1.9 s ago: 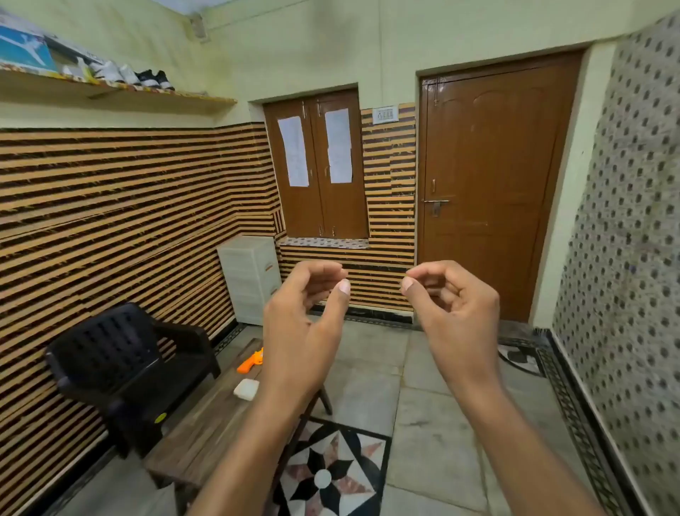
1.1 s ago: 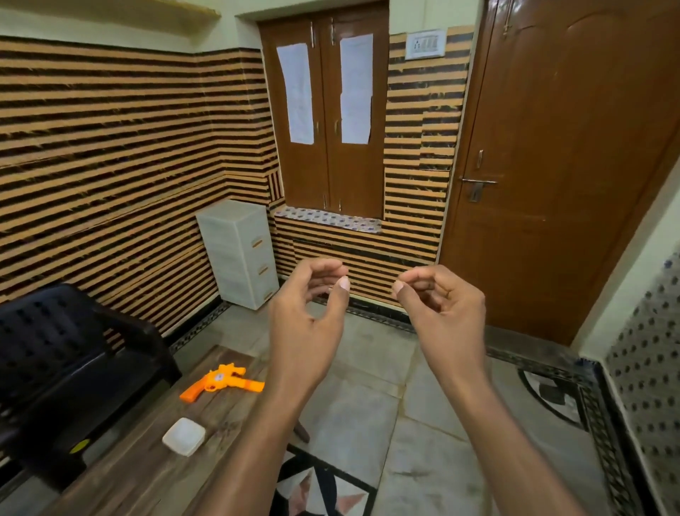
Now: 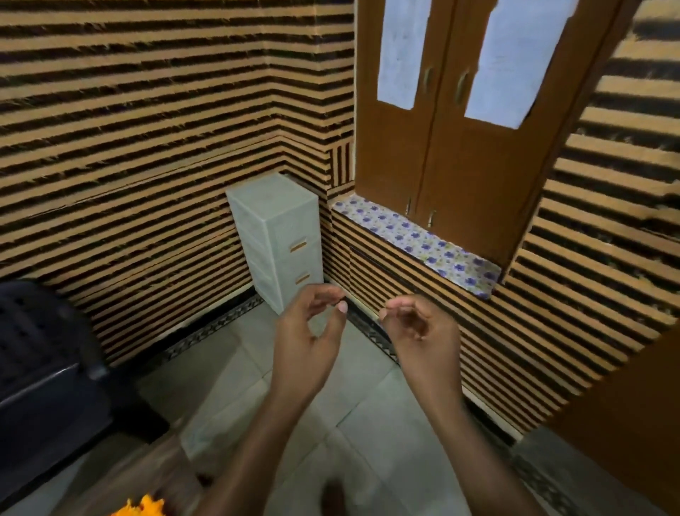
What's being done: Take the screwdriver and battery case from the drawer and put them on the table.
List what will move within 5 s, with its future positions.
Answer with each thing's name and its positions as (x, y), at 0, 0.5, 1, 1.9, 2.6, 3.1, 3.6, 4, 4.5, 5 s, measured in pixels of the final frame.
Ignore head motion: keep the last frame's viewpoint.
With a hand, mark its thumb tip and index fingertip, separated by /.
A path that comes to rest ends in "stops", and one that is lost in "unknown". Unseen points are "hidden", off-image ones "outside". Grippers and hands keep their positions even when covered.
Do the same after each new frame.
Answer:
yellow screwdriver: hidden hidden hidden hidden hidden (284, 222) (284, 222) (289, 227) (295, 233) (301, 239)
blue battery case: hidden hidden hidden hidden hidden hidden (303, 215) (306, 219) (310, 224) (314, 228)
white ribbed drawer door with orange handle: (294, 230) (294, 230) (294, 230) (297, 235) (304, 213) (293, 214) stops
left hand: (341, 305)/(343, 294) (297, 194)/(297, 189) (279, 188)/(276, 183) (274, 215)/(272, 209) (273, 215)/(273, 209) (271, 215)/(273, 208) (283, 218)/(283, 215) (290, 237)/(286, 234) (282, 245)/(280, 249) (303, 237)/(300, 235)
right hand: (384, 313)/(384, 307) (329, 199)/(327, 194) (303, 196)/(302, 195) (305, 250)/(301, 246) (317, 218)/(311, 222) (301, 216)/(297, 214) (307, 222)/(308, 219) (306, 232)/(314, 235) (303, 236)/(309, 237) (318, 232)/(319, 231)

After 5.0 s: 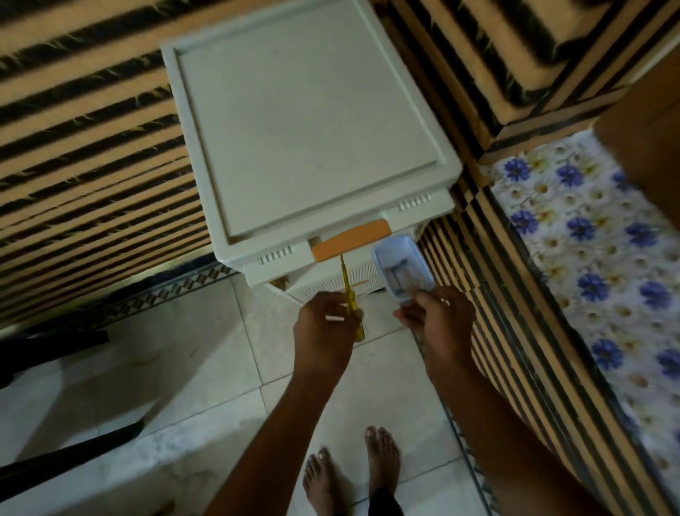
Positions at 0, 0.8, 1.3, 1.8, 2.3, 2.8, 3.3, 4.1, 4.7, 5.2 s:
yellow screwdriver: (351, 298) (283, 155) (278, 157) (283, 165) (283, 165) (283, 165) (283, 165) (283, 165) (276, 153) (259, 167)
blue battery case: (403, 268) (350, 139) (347, 132) (347, 132) (347, 132) (347, 132) (347, 132) (347, 132) (344, 130) (330, 150)
white ribbed drawer door with orange handle: (350, 236) (350, 236) (350, 236) (358, 235) (382, 298) (354, 250) (355, 242) (352, 242) (332, 254) (332, 254)
left hand: (356, 313)/(348, 305) (292, 177)/(277, 175) (285, 169)/(264, 168) (277, 243)/(277, 215) (277, 251)/(274, 212) (265, 270)/(259, 214) (258, 259)/(259, 214) (263, 269)/(259, 215) (291, 152)/(260, 161) (262, 166)/(258, 173)
right hand: (412, 296)/(416, 294) (351, 160)/(363, 168) (369, 169)/(372, 182) (368, 268)/(354, 263) (404, 368)/(395, 357) (349, 316)/(350, 284) (308, 273)/(379, 242) (319, 268)/(361, 251) (362, 123)/(382, 136) (348, 135)/(368, 153)

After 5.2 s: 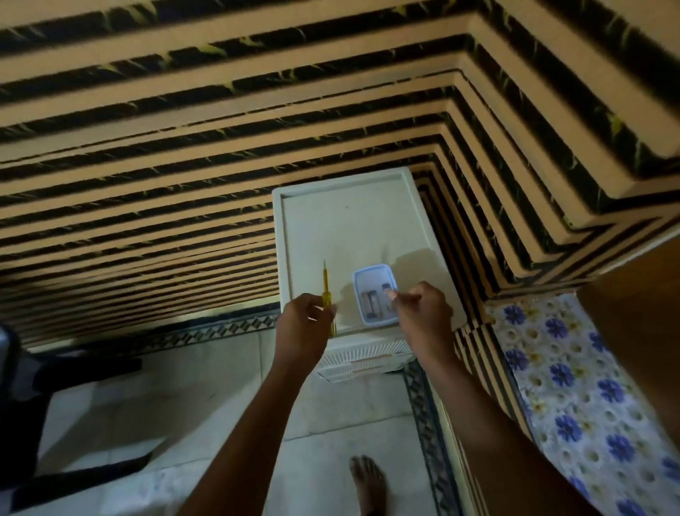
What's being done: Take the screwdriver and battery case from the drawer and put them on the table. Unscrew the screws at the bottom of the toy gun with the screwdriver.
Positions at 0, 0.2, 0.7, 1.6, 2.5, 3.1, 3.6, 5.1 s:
yellow screwdriver: (327, 298) (286, 343) outside hidden hidden outside outside hidden
blue battery case: (376, 295) (335, 323) outside hidden hidden outside outside outside
left hand: (333, 305)/(329, 307) (288, 350)/(289, 352) outside unknown
right hand: (390, 292)/(401, 306) (350, 321)/(367, 340) outside unknown

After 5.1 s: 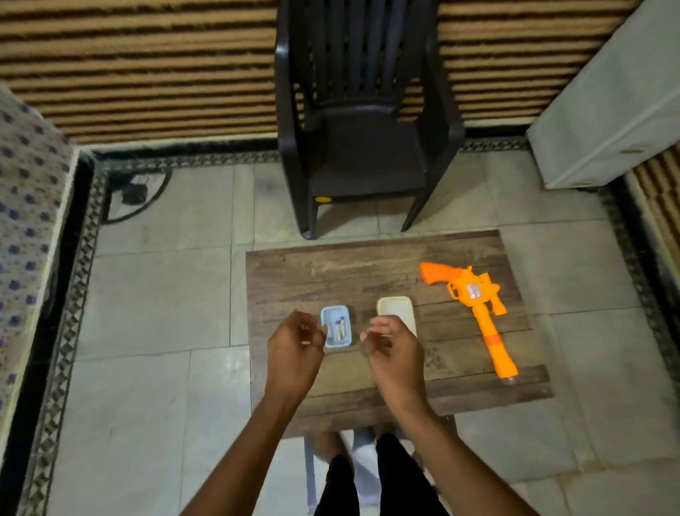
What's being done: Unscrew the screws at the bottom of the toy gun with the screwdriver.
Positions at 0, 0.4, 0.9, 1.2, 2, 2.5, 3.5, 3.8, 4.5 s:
left hand: (319, 331)/(318, 327) (485, 348)/(486, 352) outside outside outside outside (561, 137)/(570, 126) (581, 144)/(585, 136) (593, 242)/(591, 237)
right hand: (368, 340)/(369, 326) (539, 374)/(550, 371) outside outside outside outside (512, 106)/(521, 97) (517, 116)/(531, 105) (533, 233)/(542, 229)

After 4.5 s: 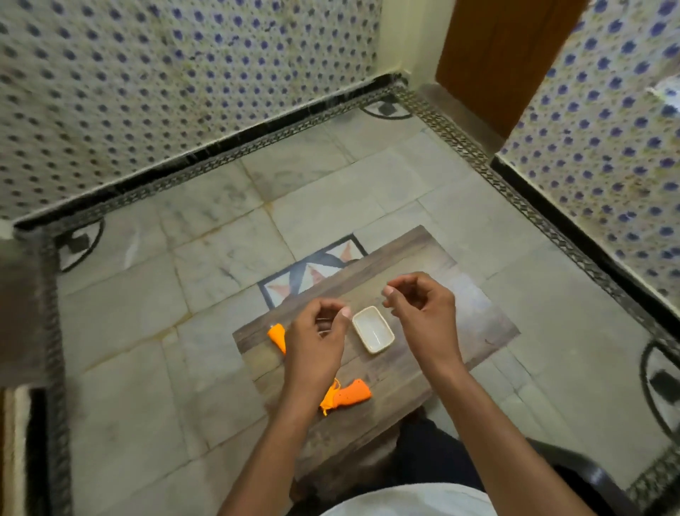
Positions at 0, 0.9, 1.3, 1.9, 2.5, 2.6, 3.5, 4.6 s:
yellow screwdriver: (434, 288) (434, 288) (434, 288) (434, 286) (433, 284) (432, 285) (375, 342) (355, 353)
orange toy gun: (329, 394) (329, 394) (329, 394) (329, 394) (329, 394) (329, 394) (322, 390) (314, 372)
left hand: (346, 306)/(348, 308) (341, 299)/(340, 297) (342, 312)/(342, 310) (415, 369)/(413, 367) (411, 366)/(404, 356) (411, 366)/(404, 356) (340, 403)/(327, 402) (347, 383)/(333, 383)
right hand: (389, 289)/(389, 288) (359, 286)/(357, 285) (360, 302)/(359, 301) (436, 346)/(437, 347) (440, 299)/(440, 296) (441, 298)/(442, 299) (383, 360)/(383, 353) (359, 367)/(356, 360)

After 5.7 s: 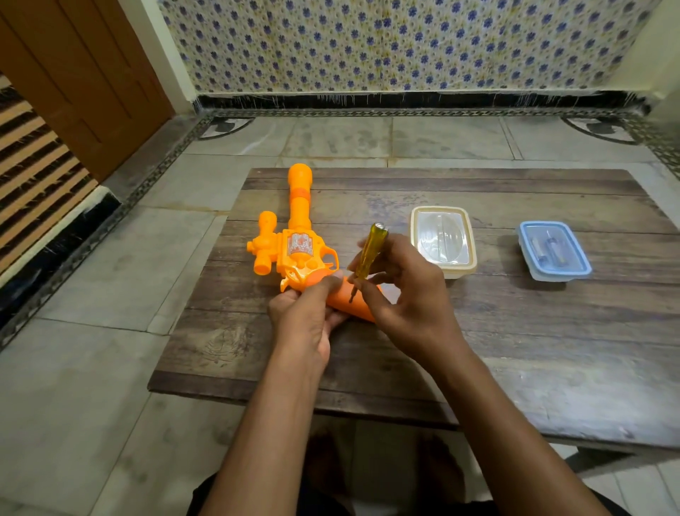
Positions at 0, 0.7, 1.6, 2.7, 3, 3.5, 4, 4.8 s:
yellow screwdriver: (368, 260) (359, 265) stops
right hand: (357, 279)/(362, 246) (357, 258)/(357, 234) (358, 251)/(347, 229) (359, 243)/(346, 227) (363, 244)/(354, 224) (357, 240)/(350, 224) (358, 245)/(350, 216) (363, 240)/(353, 219)

